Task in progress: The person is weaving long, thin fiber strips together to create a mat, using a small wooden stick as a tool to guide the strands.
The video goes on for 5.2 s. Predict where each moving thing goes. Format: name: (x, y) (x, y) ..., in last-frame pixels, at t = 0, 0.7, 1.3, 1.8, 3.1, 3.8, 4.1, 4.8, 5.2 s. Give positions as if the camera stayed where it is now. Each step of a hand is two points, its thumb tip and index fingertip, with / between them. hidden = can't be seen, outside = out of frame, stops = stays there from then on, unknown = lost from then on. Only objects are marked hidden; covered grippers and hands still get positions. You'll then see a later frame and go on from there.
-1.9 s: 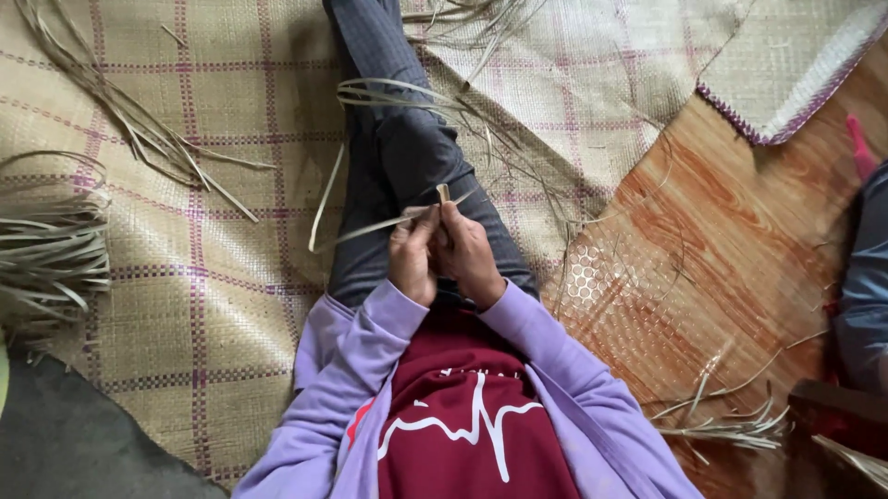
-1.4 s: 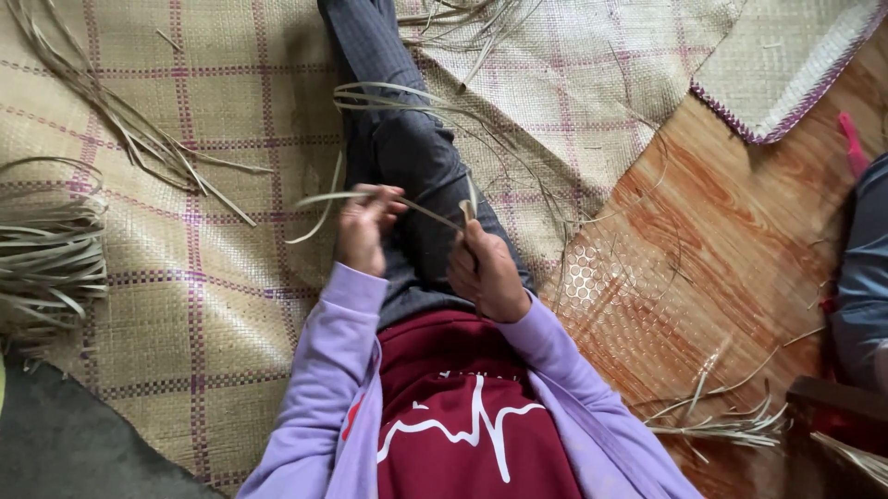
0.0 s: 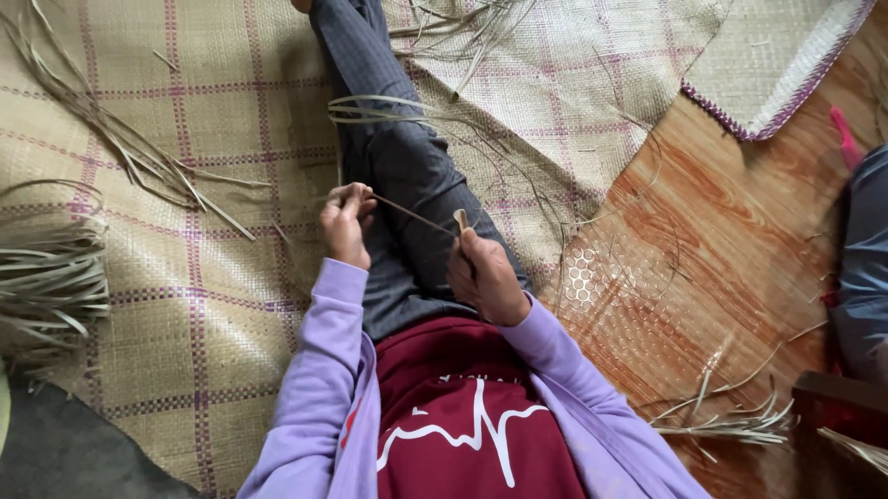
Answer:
small wooden stick: (463, 231) (443, 220) (464, 216) (483, 213) (467, 259) (491, 267) (499, 251) (731, 223) (714, 210)
long pale fiber strips: (395, 207) (382, 200) (381, 202) (399, 187) (400, 210) (419, 227) (401, 219) (450, 210) (375, 195)
left hand: (358, 188)/(364, 191) (417, 214)/(421, 216) (373, 202)/(370, 208) (417, 226)/(432, 232) (461, 257)/(461, 256) (462, 284)/(443, 270) (474, 261)/(460, 263) (326, 220)/(322, 208) (470, 247)/(465, 250)
right hand: (475, 224)/(474, 274) (455, 217)/(453, 265) (525, 246)/(534, 245) (464, 218)/(465, 219) (478, 270)/(484, 268) (495, 300)/(500, 257) (492, 265)/(493, 262) (806, 189)/(763, 206) (508, 242)/(510, 245)

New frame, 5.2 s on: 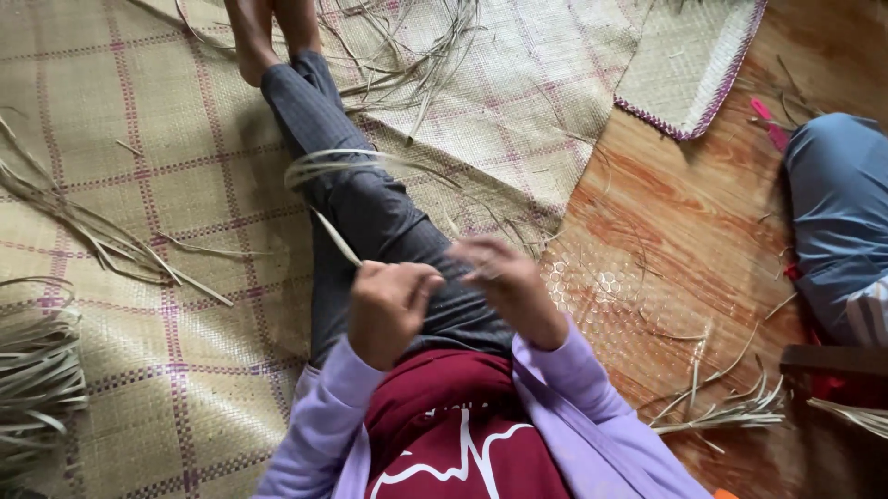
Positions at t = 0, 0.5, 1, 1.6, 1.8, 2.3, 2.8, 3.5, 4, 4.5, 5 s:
small wooden stick: (655, 211) (635, 200) hidden hidden hidden (488, 233) (479, 224) (495, 226) (551, 214) (592, 192) (594, 236)
long pale fiber strips: (340, 244) (417, 243) (364, 210) (404, 211) (436, 229) (429, 259) (329, 200) (395, 254) (321, 264) (299, 213) (444, 248)
left hand: (436, 278)/(432, 282) (334, 265)/(323, 269) (365, 260)/(365, 259) (415, 262)/(423, 256) (440, 279)/(445, 280) (417, 300)/(425, 312) (342, 252)/(353, 243) (373, 301)/(381, 312) (154, 303)/(169, 307) (181, 286)/(178, 307) (417, 269)/(389, 224)
right hand: (471, 269)/(473, 271) (612, 194)/(609, 200) (611, 185)/(602, 192) (493, 228)/(481, 239) (441, 248)/(448, 257) (476, 204)/(488, 232) (472, 204)/(485, 222) (484, 195)/(498, 222) (548, 184)/(556, 218) (598, 163)/(590, 194) (625, 217)/(620, 199)

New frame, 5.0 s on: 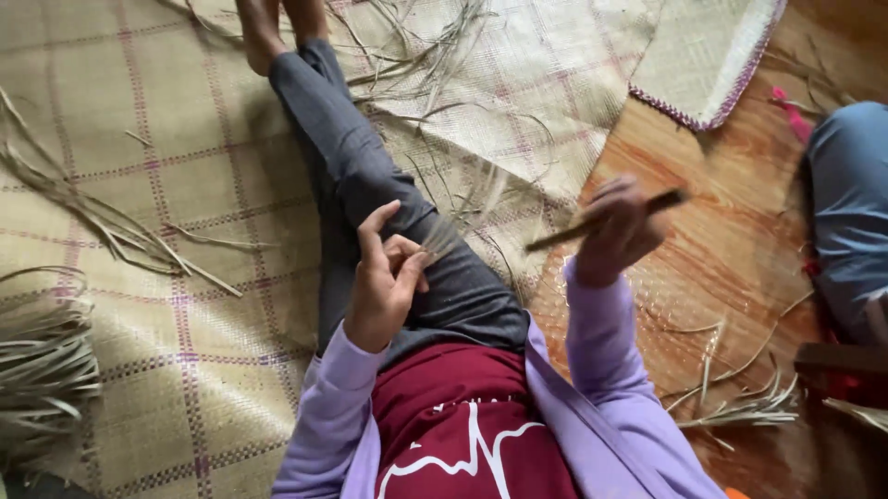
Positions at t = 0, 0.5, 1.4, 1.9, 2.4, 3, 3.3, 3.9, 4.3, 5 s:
small wooden stick: (606, 220) (457, 246) (536, 179) (449, 207) (539, 163) (477, 238) (492, 222) (654, 68) (537, 167) (479, 200)
long pale fiber strips: (451, 233) (433, 242) (360, 264) (331, 218) (392, 234) (450, 240) (453, 262) (446, 264) (445, 250) (446, 267)
left hand: (423, 255)/(394, 208) (429, 254)/(406, 215) (255, 330)/(270, 329) (397, 260)/(402, 247) (383, 259)/(396, 269) (447, 258)/(446, 266) (452, 281)/(447, 292) (399, 312)/(399, 319) (431, 273)/(436, 281) (437, 293)/(443, 303)
right hand: (640, 200)/(635, 181) (435, 216)/(451, 231) (525, 147)/(537, 177) (445, 200)/(464, 220) (524, 150)/(521, 144) (454, 219)/(451, 219) (484, 190)/(482, 189) (665, 34)/(651, 23) (532, 137)/(520, 150) (463, 178)/(478, 197)

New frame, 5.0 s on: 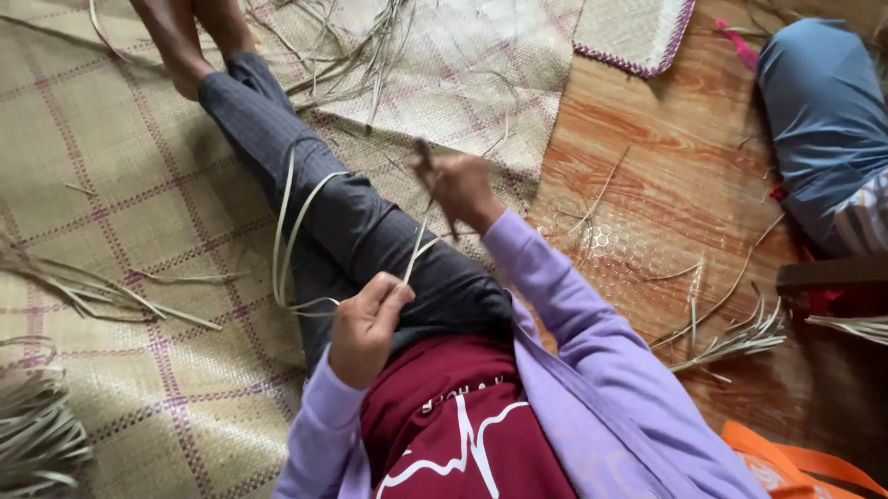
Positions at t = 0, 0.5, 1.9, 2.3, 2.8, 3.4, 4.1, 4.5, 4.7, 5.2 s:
small wooden stick: (437, 189) (478, 138) (397, 249) (389, 259) (452, 222) (407, 236) (427, 258) (410, 249) (425, 236) (495, 165)
long pale fiber strips: (412, 263) (361, 269) (391, 251) (369, 262) (357, 261) (353, 257) (355, 256) (352, 256) (358, 255) (407, 299)
left hand: (403, 293)/(411, 301) (338, 320)/(348, 326) (379, 275)/(390, 279) (385, 273)/(389, 278) (310, 287)/(320, 288) (404, 264)/(401, 254) (408, 272)/(404, 273) (410, 280)/(405, 292) (421, 285)/(417, 301) (362, 369)/(370, 386)
right hand: (416, 170)/(436, 186) (464, 116)/(468, 133) (408, 252)/(406, 253) (394, 254)/(409, 282) (457, 205)/(468, 240) (411, 236)/(418, 266) (412, 243)/(407, 253) (387, 245)/(418, 263) (405, 219)/(431, 239) (480, 132)/(501, 165)

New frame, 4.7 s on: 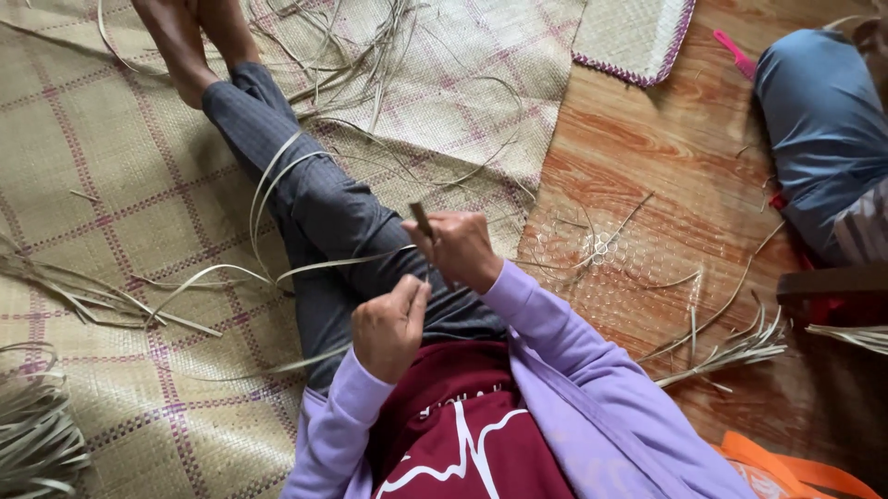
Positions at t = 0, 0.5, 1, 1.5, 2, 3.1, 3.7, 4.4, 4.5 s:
small wooden stick: (430, 241) (499, 172) (427, 281) (450, 225) (521, 157) (469, 198) (430, 225) (432, 237) (448, 227)
long pale fiber strips: (364, 259) (411, 302) (370, 258) (426, 287) (376, 241) (430, 264) (385, 235) (384, 261) (374, 258)
left hand: (426, 289)/(421, 305) (367, 371)/(375, 387) (401, 308)/(395, 314) (412, 329)/(416, 345) (360, 277)/(371, 284) (416, 302)/(419, 313) (373, 268)/(387, 274) (361, 277)/(366, 281) (332, 280)/(339, 283)
right hand: (411, 224)/(435, 244) (485, 140)/(505, 172) (404, 262)/(416, 275) (431, 197)/(453, 218) (501, 152)/(503, 157) (456, 175)/(452, 171) (426, 216)/(425, 232) (433, 227)/(446, 260) (453, 211)/(464, 248)

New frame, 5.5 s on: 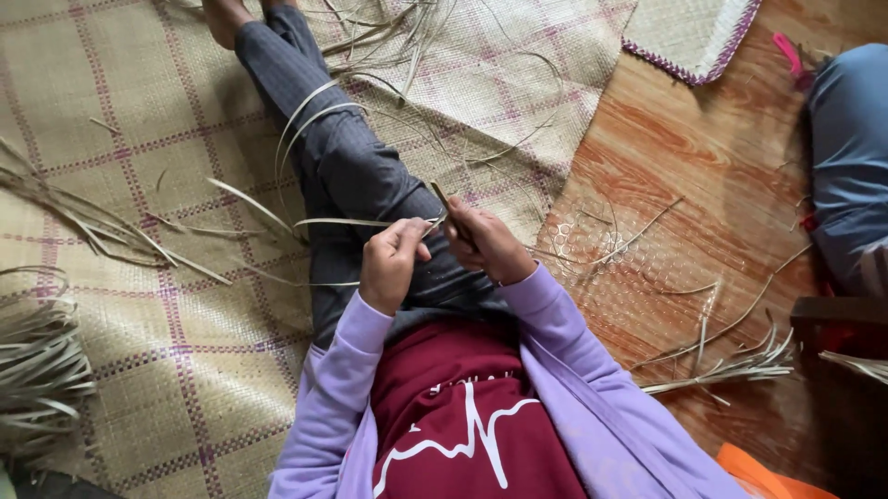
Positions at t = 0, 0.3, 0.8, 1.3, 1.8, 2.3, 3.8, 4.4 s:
small wooden stick: (454, 216) (496, 231) (445, 224) (502, 169) (469, 192) (429, 221) (479, 235) (491, 184)
long pale fiber strips: (388, 225) (385, 222) (392, 229) (449, 257) (413, 220) (382, 225) (392, 224) (449, 237)
left hand: (421, 223)/(436, 232) (421, 226)/(429, 230) (442, 258)/(437, 264) (431, 285)/(430, 297) (392, 251)/(403, 256) (427, 235)/(427, 244) (437, 242)/(434, 246) (448, 254)/(441, 262)
right hand: (457, 197)/(454, 237) (475, 226)/(484, 257) (430, 215)/(452, 238) (487, 144)/(504, 174) (520, 151)/(525, 159) (437, 224)/(445, 248) (450, 228)/(438, 224) (479, 159)/(470, 157)

